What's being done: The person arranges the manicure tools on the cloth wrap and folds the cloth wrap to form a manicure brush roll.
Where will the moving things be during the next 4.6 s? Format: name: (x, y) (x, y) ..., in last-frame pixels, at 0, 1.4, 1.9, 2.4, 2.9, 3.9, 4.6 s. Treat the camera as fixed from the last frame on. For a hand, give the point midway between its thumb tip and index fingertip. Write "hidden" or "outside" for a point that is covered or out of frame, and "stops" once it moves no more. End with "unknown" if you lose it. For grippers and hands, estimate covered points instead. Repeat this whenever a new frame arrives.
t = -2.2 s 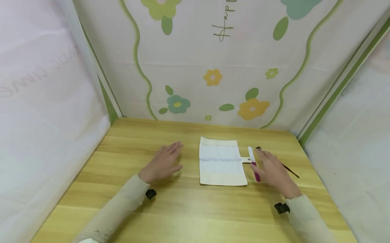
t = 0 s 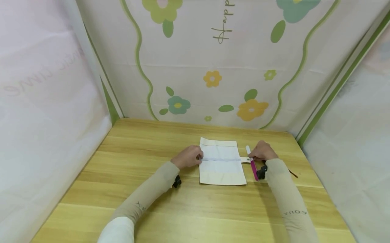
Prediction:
pink and white nail file: (252, 163) (211, 139) (206, 141) (206, 147) (206, 153) (205, 158) (206, 158)
right hand: (252, 159) (211, 132) (207, 135) (207, 141) (207, 147) stops

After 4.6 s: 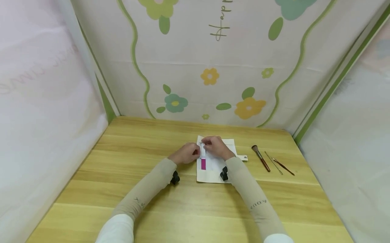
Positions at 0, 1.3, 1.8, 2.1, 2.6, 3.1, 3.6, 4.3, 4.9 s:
large fluffy brush: (261, 159) (261, 159) (261, 158) (261, 158) (259, 156) (237, 148) (214, 142) (210, 144) (211, 151)
left hand: (199, 157) (207, 157) (209, 158) (210, 159) (209, 159) stops
right hand: (203, 144) (249, 145) (259, 153) (258, 154) (256, 151) (235, 144) (212, 137) (209, 139) (211, 146)

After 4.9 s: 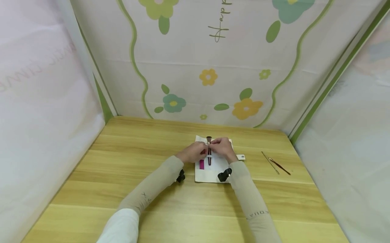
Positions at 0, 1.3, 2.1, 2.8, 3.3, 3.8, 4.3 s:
large fluffy brush: (209, 151) (209, 154) (211, 156) (210, 157) (210, 162) stops
right hand: (209, 146) (205, 141) (208, 144) (213, 148) (218, 145) (254, 151) (266, 157)

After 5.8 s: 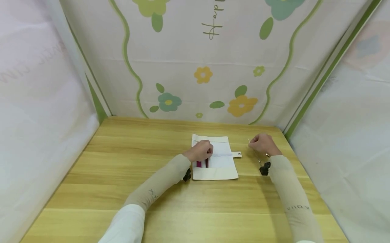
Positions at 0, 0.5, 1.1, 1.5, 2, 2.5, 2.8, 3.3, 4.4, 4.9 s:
thin metal cuticle pusher: (255, 152) (229, 141) (213, 137) (213, 143) (214, 148) (214, 154) (214, 156) (214, 161) stops
right hand: (252, 147) (228, 136) (214, 133) (214, 136) (214, 143) (215, 149) (215, 151) (223, 150) (275, 156) (271, 161)

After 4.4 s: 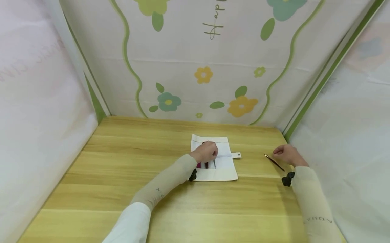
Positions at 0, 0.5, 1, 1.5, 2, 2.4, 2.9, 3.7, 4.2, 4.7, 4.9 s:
slim red nail brush: (275, 163) (275, 162) (275, 164) (266, 158) (237, 146) (221, 143) (216, 145) (217, 150) (219, 155) (220, 159) (220, 159)
right hand: (274, 157) (271, 161) (271, 161) (262, 154) (234, 141) (220, 137) (216, 140) (217, 144) (219, 148) (220, 152) (222, 153)

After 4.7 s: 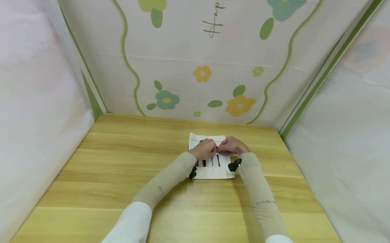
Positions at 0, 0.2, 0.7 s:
left hand: (213, 153) (214, 154) (195, 137)
right hand: (218, 151) (219, 151) (243, 162)

